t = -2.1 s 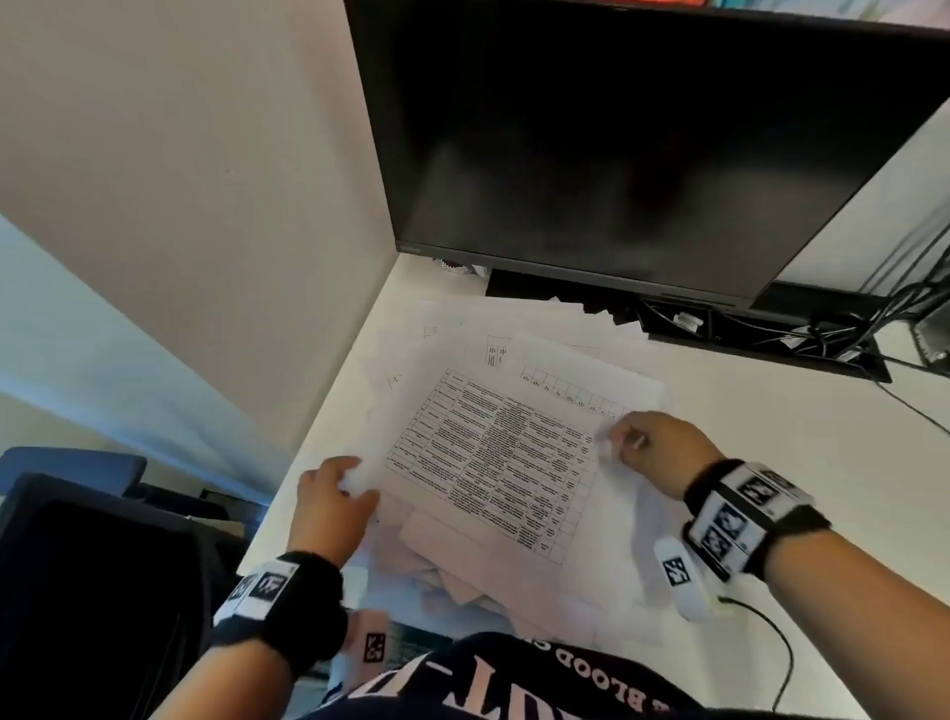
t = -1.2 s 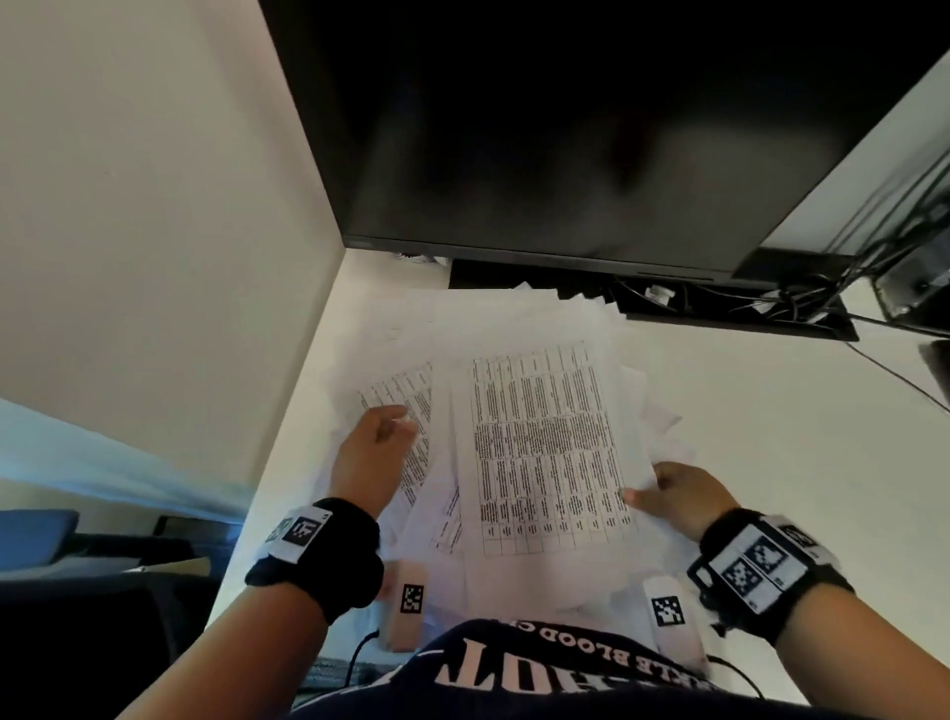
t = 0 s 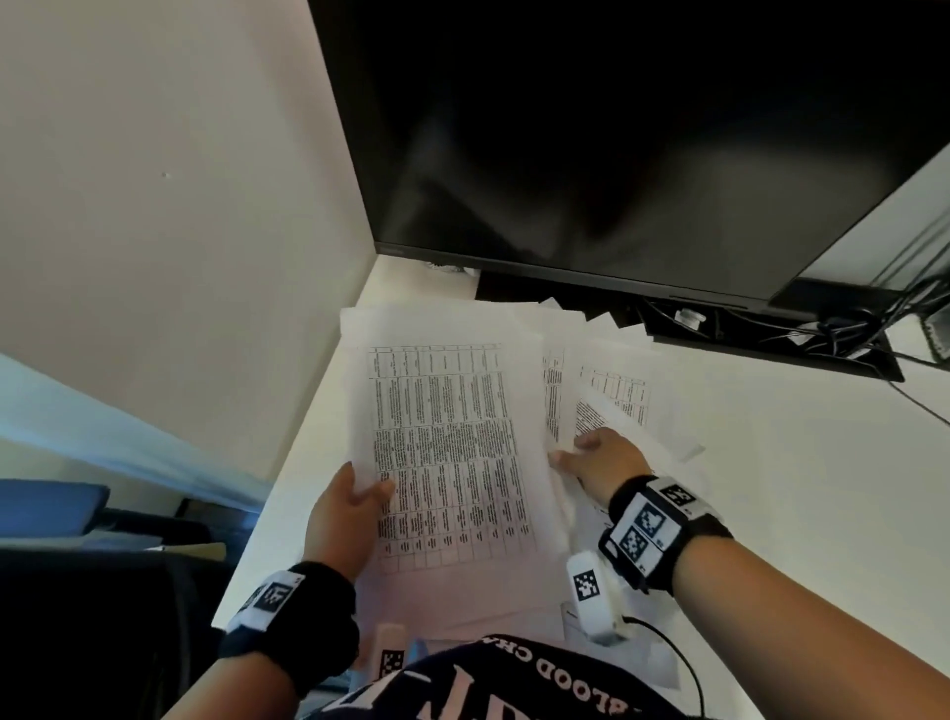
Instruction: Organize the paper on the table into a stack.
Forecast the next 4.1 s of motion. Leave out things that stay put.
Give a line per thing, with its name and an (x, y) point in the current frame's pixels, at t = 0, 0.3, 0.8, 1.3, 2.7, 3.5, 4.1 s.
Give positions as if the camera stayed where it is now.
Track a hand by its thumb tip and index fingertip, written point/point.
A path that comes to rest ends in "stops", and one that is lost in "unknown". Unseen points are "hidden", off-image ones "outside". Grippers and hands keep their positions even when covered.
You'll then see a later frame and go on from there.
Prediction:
stack of printed paper sheets: (445, 448) (441, 449) (517, 465) (568, 475) (574, 325) (585, 334) (592, 335)
left hand: (389, 478)/(381, 481) (383, 481)/(376, 482) (455, 481)/(451, 487) (488, 477)/(462, 418) (521, 338)/(507, 273) (547, 317)/(523, 270) (530, 346)/(525, 305)
right hand: (553, 452)/(572, 445) (562, 450)/(579, 450) (648, 502)/(643, 515) (636, 504)/(643, 487) (648, 362)/(659, 305) (753, 250)/(894, 132) (746, 255)/(827, 173)

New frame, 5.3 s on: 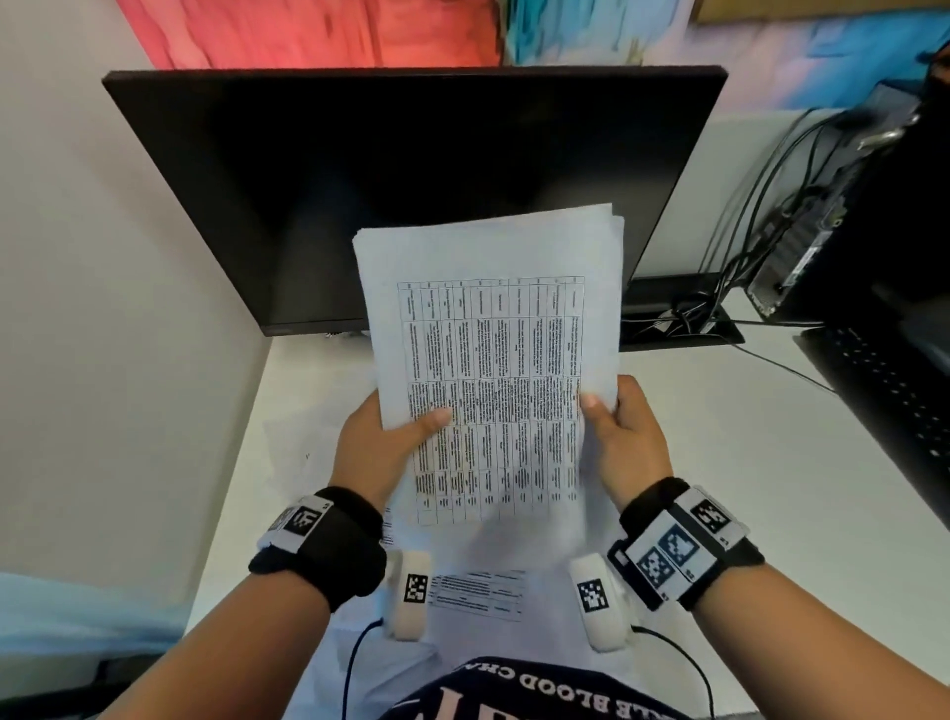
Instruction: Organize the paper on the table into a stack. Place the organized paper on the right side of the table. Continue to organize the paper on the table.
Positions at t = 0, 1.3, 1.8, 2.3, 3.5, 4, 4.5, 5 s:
stack of printed paper sheets: (494, 386) hidden (749, 427) stops
stack of printed paper sheets: (482, 591) (482, 591) (482, 591) (482, 591) (476, 534) (493, 493) (419, 512) (400, 516)

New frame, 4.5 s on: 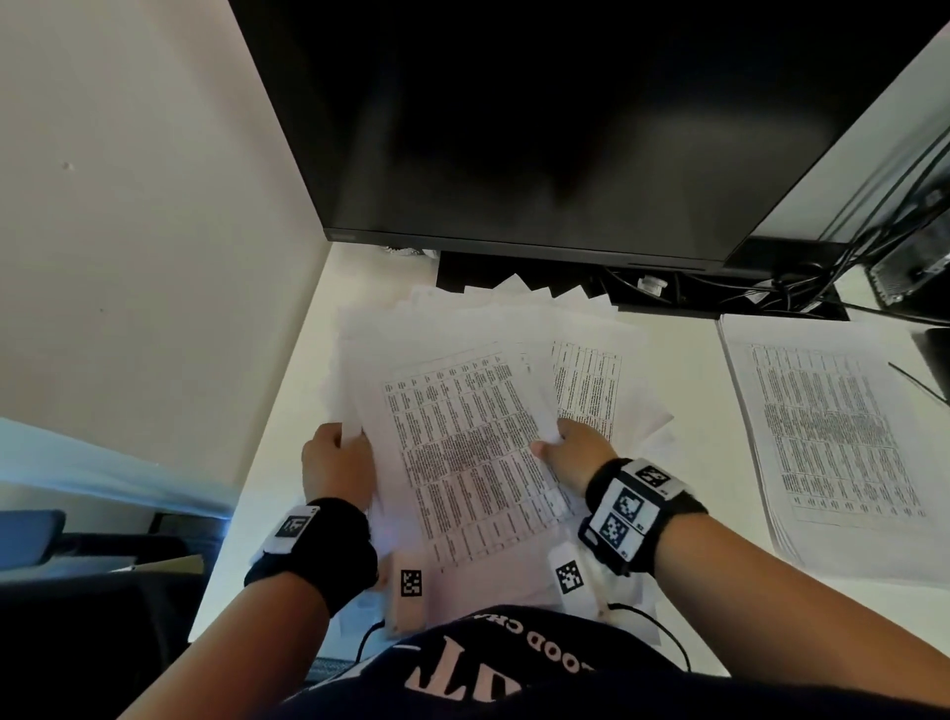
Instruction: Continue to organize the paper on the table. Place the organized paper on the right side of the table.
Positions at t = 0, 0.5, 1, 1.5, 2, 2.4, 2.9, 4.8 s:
stack of printed paper sheets: (469, 451) (453, 451) (511, 403) (564, 337) (577, 342) (588, 342) (590, 317) hidden
left hand: (358, 440)/(361, 437) (377, 430)/(361, 425) (424, 363)/(411, 333) (540, 340)/(520, 289) (524, 346)/(496, 291) (505, 340)/(496, 315) (529, 340)/(515, 302) unknown
right hand: (535, 436)/(547, 428) (509, 452)/(518, 427) (575, 429)/(575, 395) (658, 337)/(673, 297) (739, 245)/(866, 123) (752, 244)/(828, 158) (674, 353)/(682, 320) unknown

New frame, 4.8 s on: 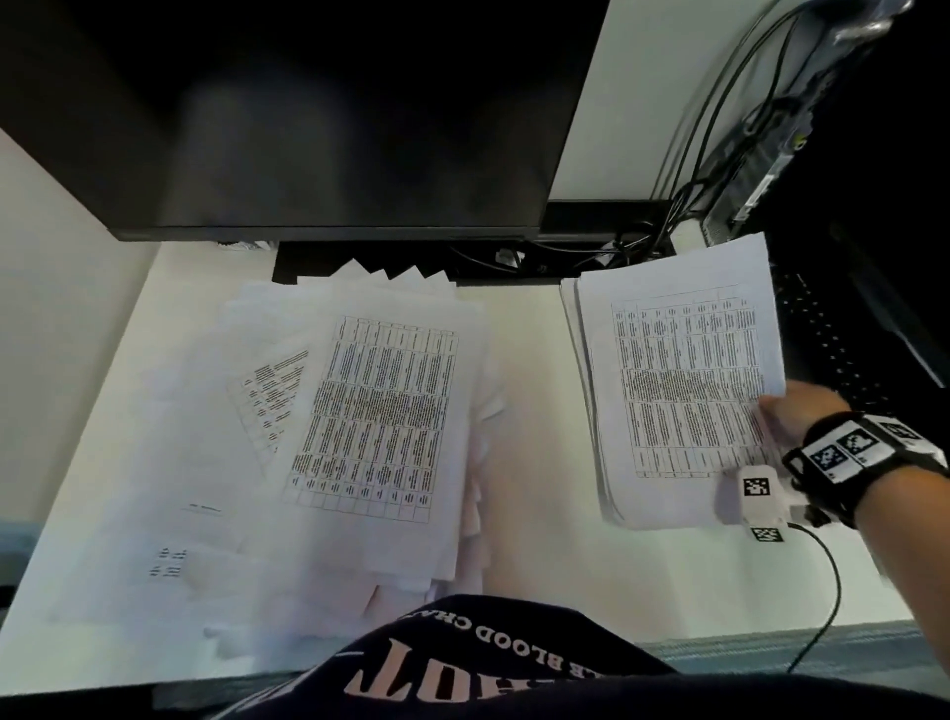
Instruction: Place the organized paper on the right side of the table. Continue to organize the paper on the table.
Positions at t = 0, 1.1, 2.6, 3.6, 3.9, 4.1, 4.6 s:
stack of printed paper sheets: (380, 411) (380, 411) (432, 436) (499, 415) (468, 424) (465, 435) (485, 434)

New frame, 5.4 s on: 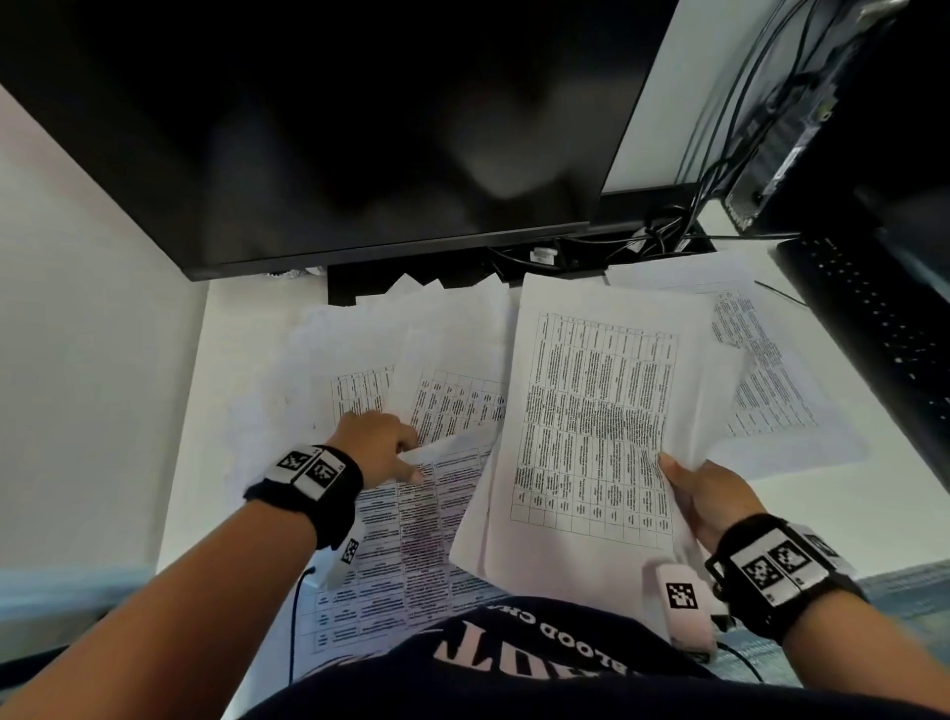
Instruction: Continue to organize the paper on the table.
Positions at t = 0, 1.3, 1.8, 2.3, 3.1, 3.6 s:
stack of printed paper sheets: (594, 420) (466, 441) (447, 260) (460, 294) (462, 312) (465, 306)
left hand: (425, 478)/(412, 453) (396, 413)/(386, 411) (387, 338)/(350, 281) (393, 315)/(359, 277) (410, 359)/(387, 324) (427, 353)/(406, 319)
right hand: (656, 459)/(655, 473) (537, 417)/(539, 417) (557, 294)/(556, 246) (544, 292)/(543, 248) (557, 198)/(569, 107) (568, 307)/(555, 288)

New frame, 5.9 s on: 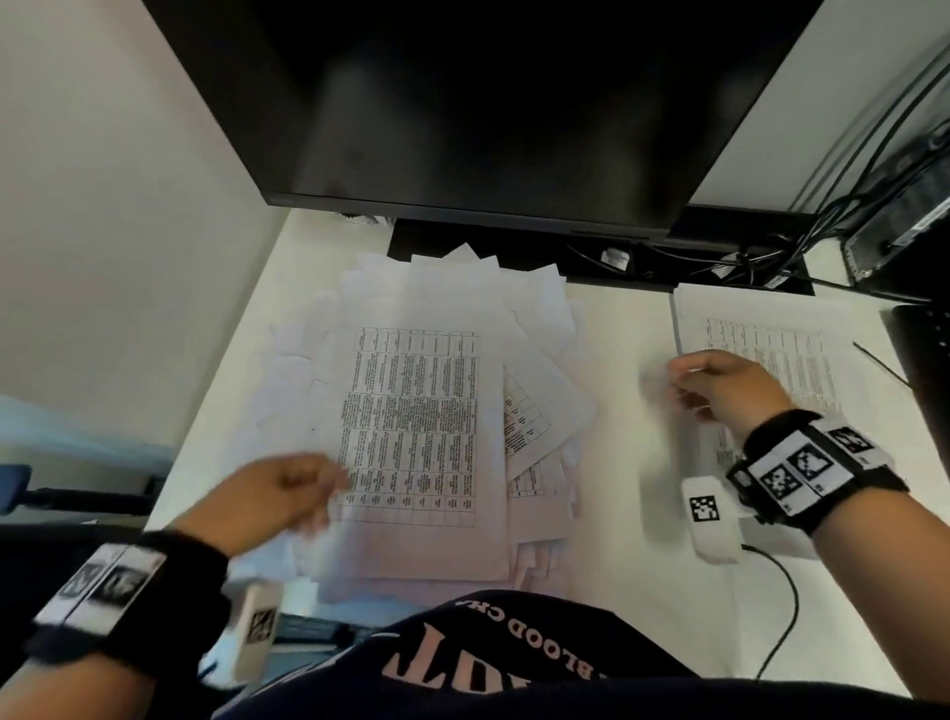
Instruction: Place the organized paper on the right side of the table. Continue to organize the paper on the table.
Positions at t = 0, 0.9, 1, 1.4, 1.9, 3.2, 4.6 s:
stack of printed paper sheets: (411, 419) (406, 432) (426, 439) (435, 425) (420, 449) (462, 419) (470, 441)

